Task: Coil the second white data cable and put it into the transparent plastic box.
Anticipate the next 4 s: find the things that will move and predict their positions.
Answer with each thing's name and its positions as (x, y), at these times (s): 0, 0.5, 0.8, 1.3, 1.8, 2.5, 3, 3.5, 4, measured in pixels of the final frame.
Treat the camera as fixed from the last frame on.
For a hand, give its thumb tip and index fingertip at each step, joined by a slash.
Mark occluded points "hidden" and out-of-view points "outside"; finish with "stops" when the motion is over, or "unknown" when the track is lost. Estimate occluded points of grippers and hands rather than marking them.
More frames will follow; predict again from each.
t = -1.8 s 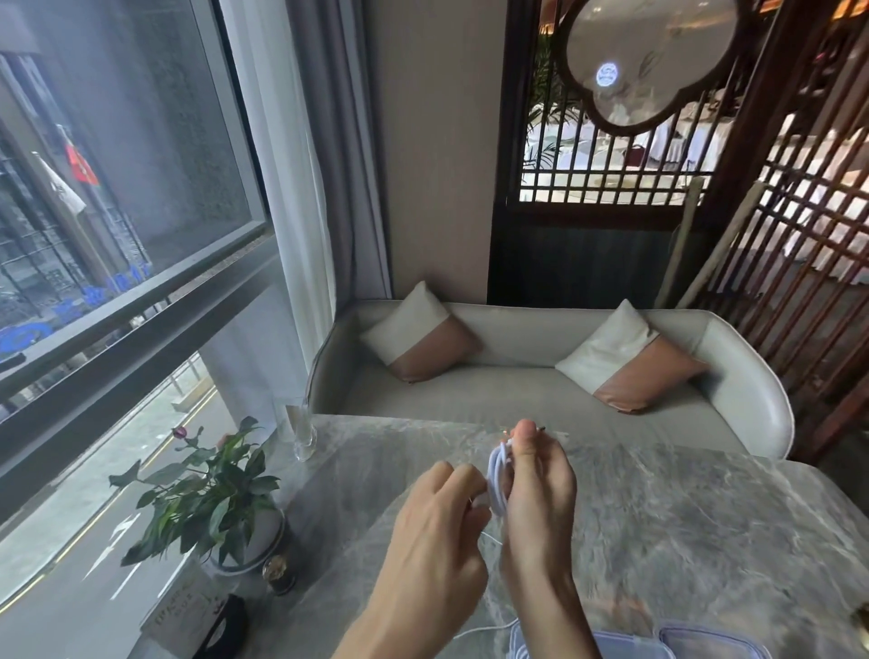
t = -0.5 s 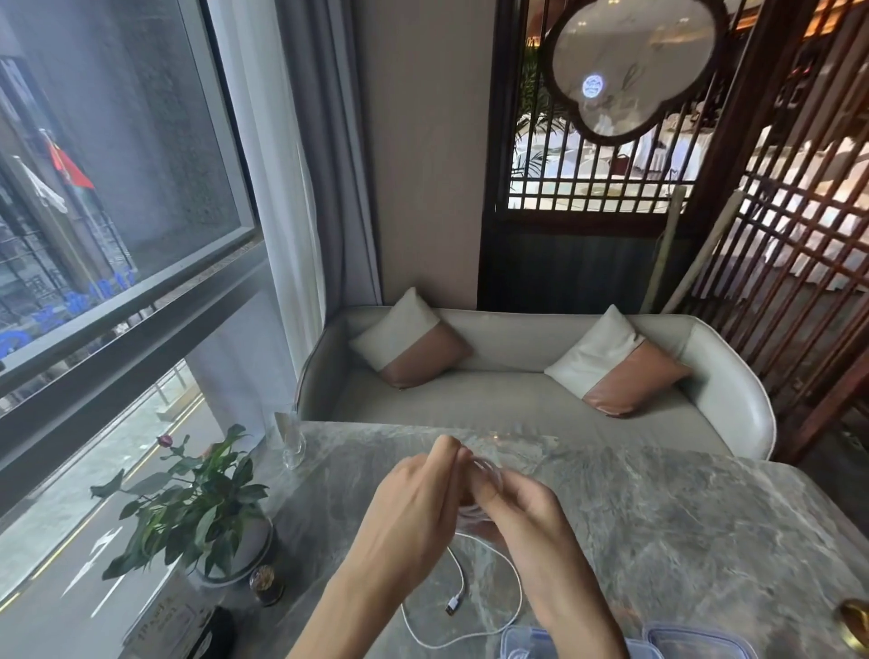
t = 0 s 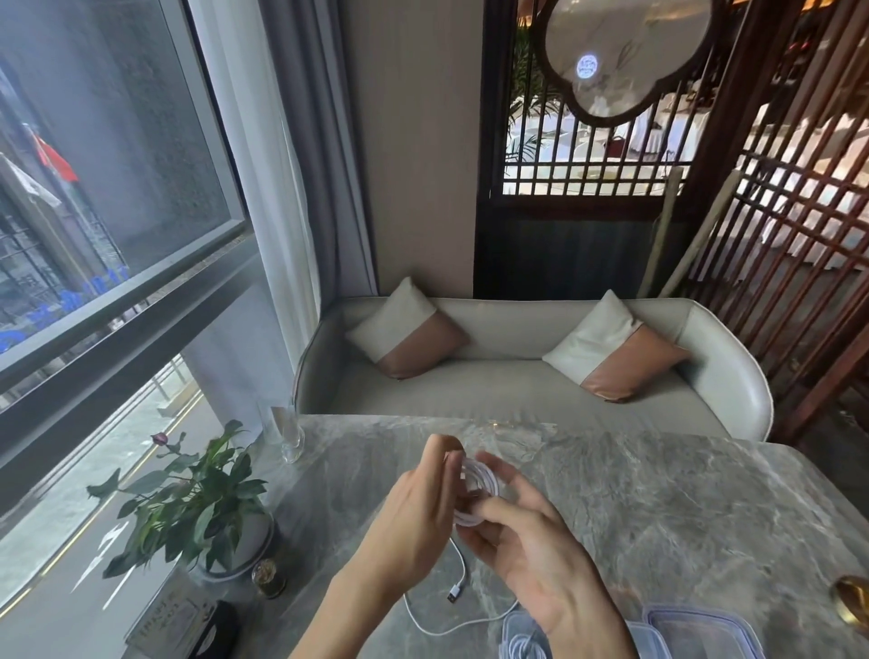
white data cable: (474, 492) (484, 488) (508, 509) (511, 532) (565, 630) (577, 601) (589, 564) (592, 568) (586, 587)
left hand: (464, 453)/(465, 465) (469, 466)/(460, 492) (497, 488)/(486, 512) (500, 504)/(492, 512) (512, 609)/(514, 631) (574, 596)/(572, 612) (602, 575)/(568, 582) (583, 575)/(579, 600) (576, 602)/(564, 625)
right hand: (463, 511)/(463, 461) (490, 471)/(478, 450) (515, 468)/(504, 470) (532, 502)/(515, 502) (577, 632)/(571, 626) (590, 588)/(579, 579) (608, 536)/(586, 538) (619, 536)/(598, 531) (604, 549)/(586, 548)

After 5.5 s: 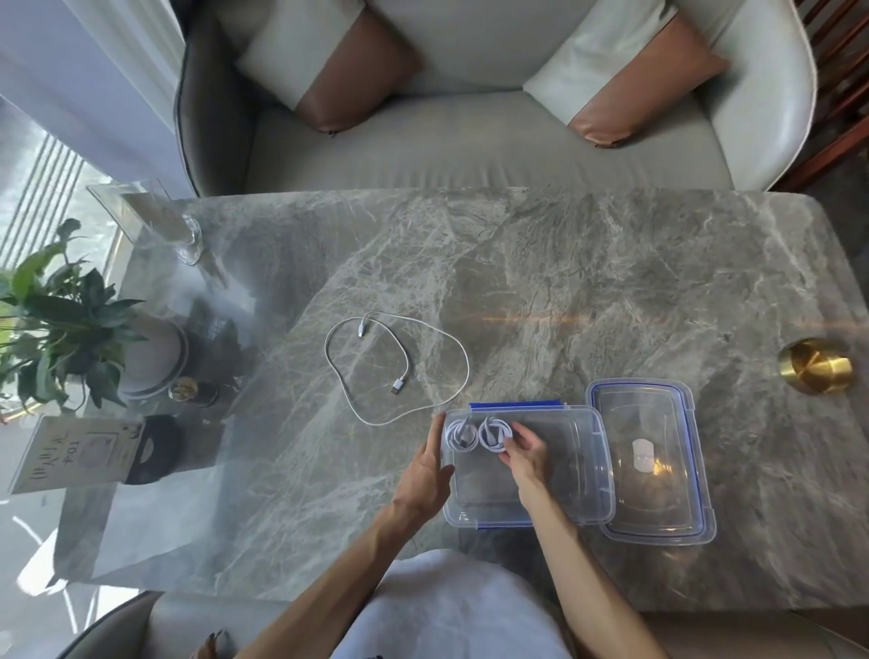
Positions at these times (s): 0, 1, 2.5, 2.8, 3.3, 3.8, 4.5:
white data cable: (494, 435) (498, 433) (523, 422) (512, 430) (519, 446) (498, 429) (492, 431)
left hand: (448, 469)/(439, 409) (448, 467)/(441, 410) (516, 416)/(515, 418) (505, 423)/(503, 416) (498, 436)/(505, 453) (446, 452)/(434, 421) (391, 424)/(393, 441)
right hand: (506, 443)/(510, 429) (525, 425)/(525, 424) (541, 419)/(531, 405) (527, 426)/(521, 410) (531, 453)/(529, 436) (511, 430)/(516, 425) (500, 380)/(493, 387)

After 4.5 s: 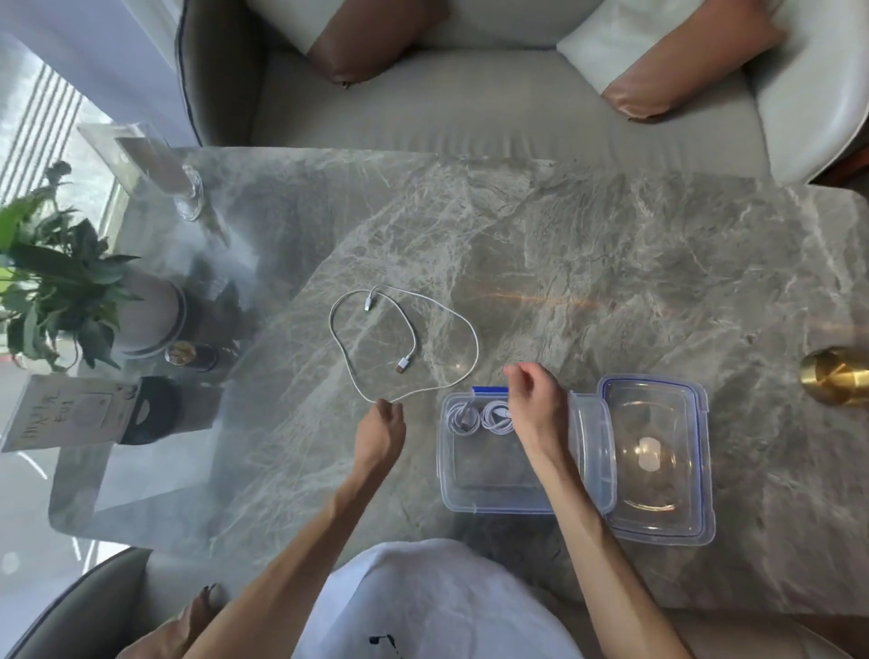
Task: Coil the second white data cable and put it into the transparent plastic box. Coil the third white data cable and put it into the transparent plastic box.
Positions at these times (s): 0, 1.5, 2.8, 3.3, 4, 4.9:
white data cable: (403, 345) (440, 197) (392, 104) hidden hidden (408, 109)
left hand: (395, 406)/(396, 423) (282, 210)/(321, 264) unknown
right hand: (514, 371)/(506, 377) outside (299, 200)/(297, 246) unknown

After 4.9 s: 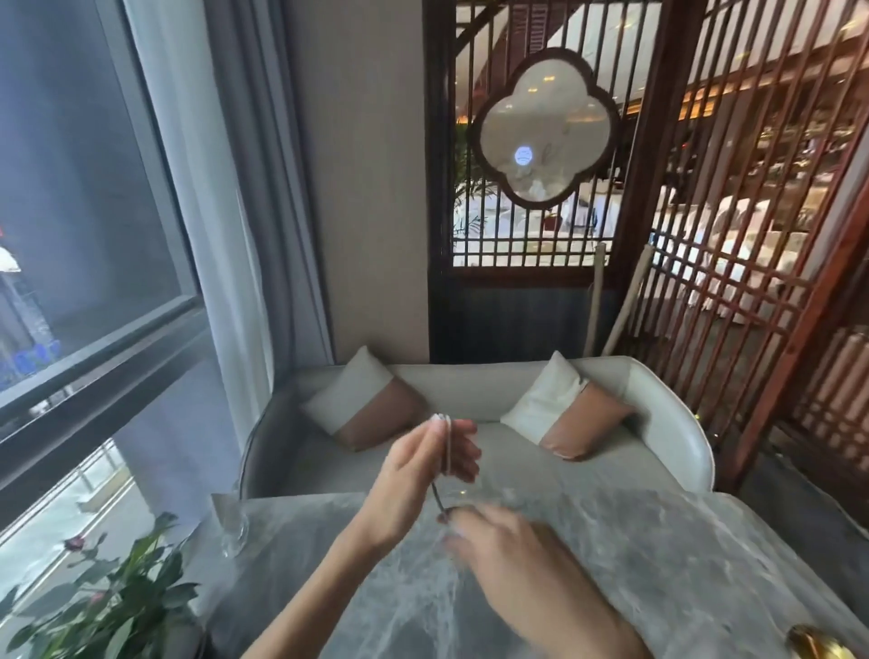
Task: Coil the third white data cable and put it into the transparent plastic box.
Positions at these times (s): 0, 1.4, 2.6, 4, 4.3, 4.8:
white data cable: (444, 455) (606, 484) (742, 515) (669, 529) (709, 544) (769, 552)
left hand: (437, 414)/(473, 426) (558, 474)/(574, 478) (744, 509)/(753, 507) (691, 533)/(669, 550) (704, 499)/(685, 541) (760, 506)/(759, 557)
right hand: (446, 537)/(444, 528) (621, 468)/(602, 463) (750, 486)/(725, 472) (657, 514)/(641, 507) (712, 510)/(694, 500) (748, 497)/(738, 493)

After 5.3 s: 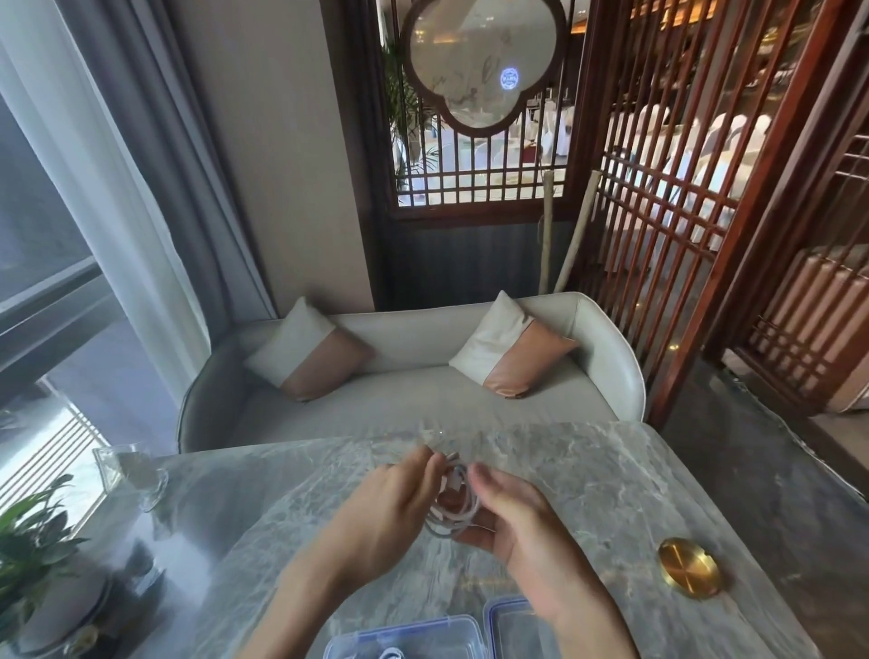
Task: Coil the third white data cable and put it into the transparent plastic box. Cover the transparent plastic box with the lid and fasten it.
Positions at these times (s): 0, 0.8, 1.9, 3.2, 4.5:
white data cable: (452, 497) (490, 480) (491, 478) (414, 642) outside
left hand: (444, 459)/(425, 494) (485, 488)/(492, 453) (492, 501)/(495, 442) (382, 648)/(389, 626) outside/(317, 630)
right hand: (463, 463)/(437, 462) (492, 450)/(488, 441) (504, 439)/(480, 441) (420, 637)/(413, 622) outside

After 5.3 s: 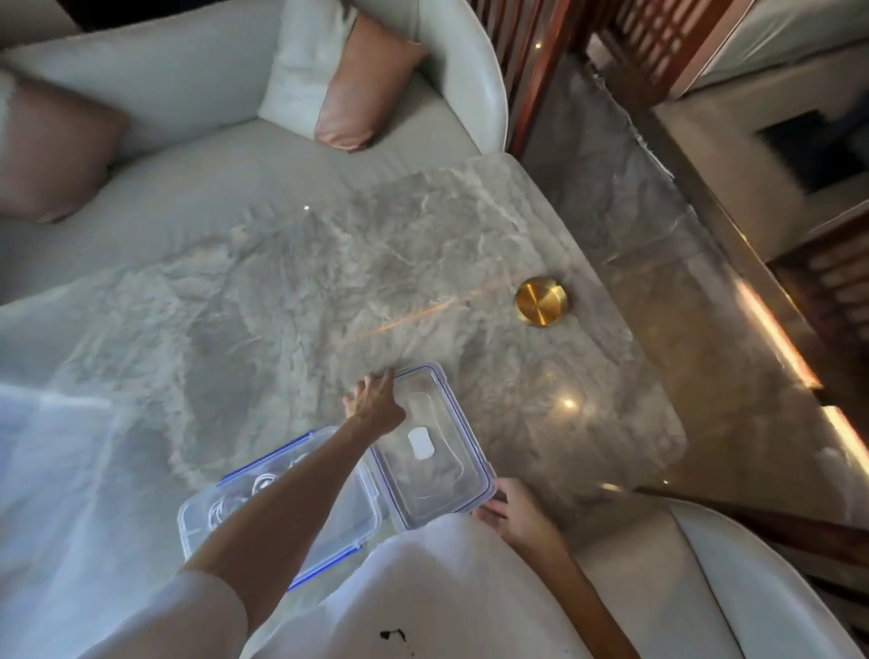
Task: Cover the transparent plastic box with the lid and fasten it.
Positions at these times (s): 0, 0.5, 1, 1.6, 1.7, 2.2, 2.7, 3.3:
white data cable: (265, 484) (265, 484) (265, 484) (265, 484) (265, 484) (294, 502) (295, 503) (291, 511)
white data cable: (300, 465) (300, 465) (300, 465) (300, 465) (300, 465) (287, 467) (284, 462) (278, 471)
transparent plastic box with blue clips: (282, 514) (282, 514) (282, 514) (282, 514) (282, 514) (315, 491) stops
transparent lid with blue seal: (424, 444) (426, 385) (220, 532) (267, 535) (272, 532) (304, 492) stops
left hand: (393, 412)/(390, 369) (355, 324)/(353, 333) (142, 565)/(130, 533) (197, 561)/(180, 552) (204, 562)/(184, 521) (267, 520)/(242, 508) (280, 506)/(257, 506) (289, 511)/(240, 463)
right hand: (478, 501)/(482, 495) (507, 398)/(504, 399) (309, 493)/(318, 465) (364, 490)/(367, 461) (364, 487)/(368, 460) (341, 469)/(375, 436) (347, 458)/(370, 443) (357, 444)/(373, 428)

